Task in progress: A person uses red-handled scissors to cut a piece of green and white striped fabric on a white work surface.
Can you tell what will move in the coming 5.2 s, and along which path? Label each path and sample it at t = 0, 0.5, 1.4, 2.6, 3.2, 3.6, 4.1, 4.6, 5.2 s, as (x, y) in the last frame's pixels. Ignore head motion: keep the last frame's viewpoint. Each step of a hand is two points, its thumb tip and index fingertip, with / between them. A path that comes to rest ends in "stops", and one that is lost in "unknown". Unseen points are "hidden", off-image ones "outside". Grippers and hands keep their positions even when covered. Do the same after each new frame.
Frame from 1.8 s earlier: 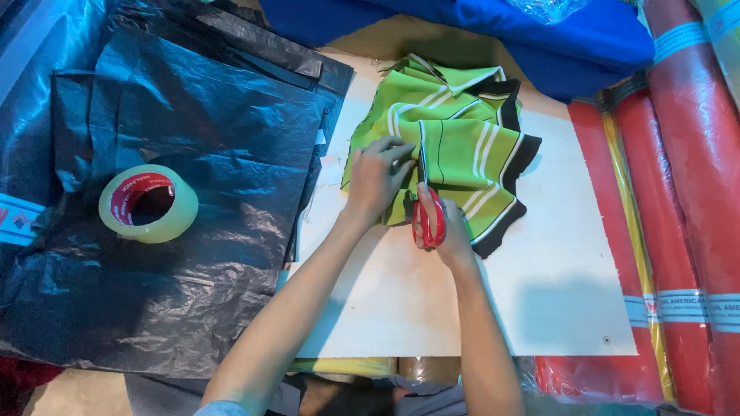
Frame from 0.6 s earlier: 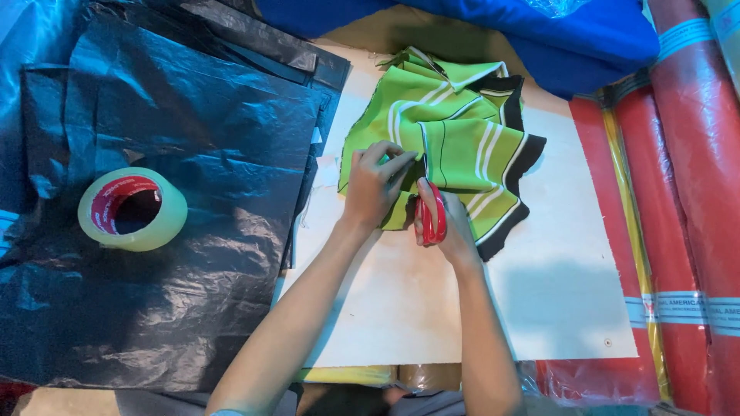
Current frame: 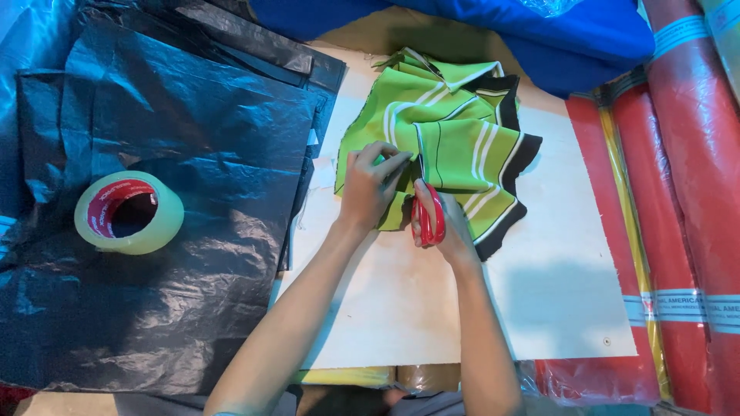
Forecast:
left hand: (402, 166)/(408, 158) (405, 162)/(406, 153) (402, 167)/(408, 157) (393, 159)/(406, 150) (397, 160)/(407, 155) (397, 166)/(403, 155) (397, 164)/(402, 155) (398, 171)/(405, 161) (396, 160)/(398, 142)
right hand: (416, 179)/(410, 219) (417, 183)/(415, 224) (416, 179)/(408, 216) (416, 185)/(413, 222) (412, 181)/(412, 219) (413, 184)/(415, 223) (416, 186)/(418, 223) (417, 181)/(414, 221) (417, 192)/(417, 233)

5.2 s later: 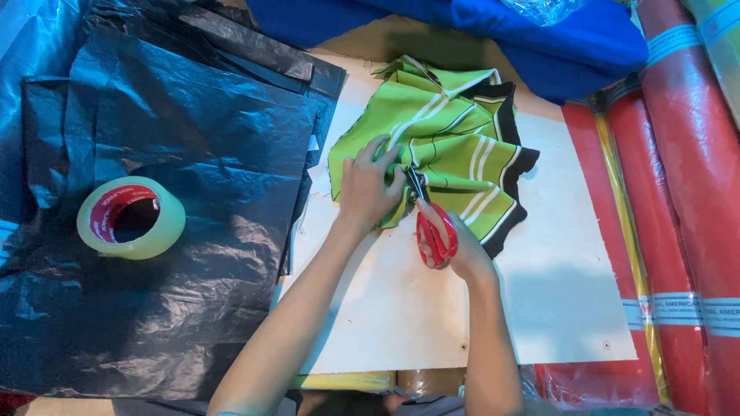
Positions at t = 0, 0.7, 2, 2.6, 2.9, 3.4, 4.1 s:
red-handled scissors: (429, 215) (438, 202) (433, 218) (424, 209) stops
left hand: (397, 166)/(400, 148) (400, 169)/(399, 157) (400, 181)/(403, 168) (405, 191)/(404, 179) (406, 190)/(403, 179) (408, 188)/(404, 180) (402, 185)/(403, 168)
right hand: (419, 197)/(418, 237) (449, 177)/(426, 216) (432, 198)/(418, 241) (418, 189)/(410, 225) (416, 190)/(410, 229) stops

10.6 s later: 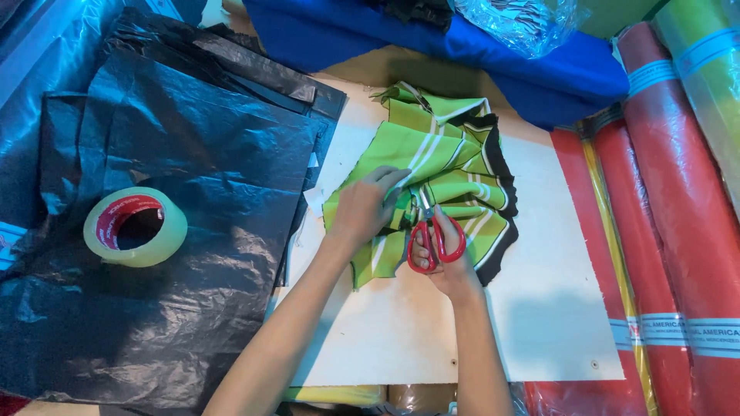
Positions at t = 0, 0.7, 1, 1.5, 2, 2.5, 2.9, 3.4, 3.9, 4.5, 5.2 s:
red-handled scissors: (430, 224) (441, 220) (437, 221) (422, 227) (421, 233) (427, 236) (421, 231) (422, 236) (421, 224) (418, 229) (415, 228)
left hand: (396, 192)/(409, 173) (411, 205)/(383, 166) (406, 208)/(409, 186) (398, 193)/(398, 189) (397, 189)/(398, 185) (400, 189)/(400, 184) (403, 198)/(404, 194) (400, 194)/(403, 191) (401, 199)/(405, 172) (400, 193)/(405, 191) (406, 198)/(402, 197)
right hand: (438, 206)/(419, 240) (458, 204)/(432, 226) (452, 203)/(426, 233) (425, 206)/(406, 237) (411, 233)/(405, 242) (425, 214)/(408, 249) (415, 206)/(402, 243) (409, 217)/(406, 253) (415, 204)/(403, 238) (416, 206)/(399, 242) (414, 204)/(395, 240)

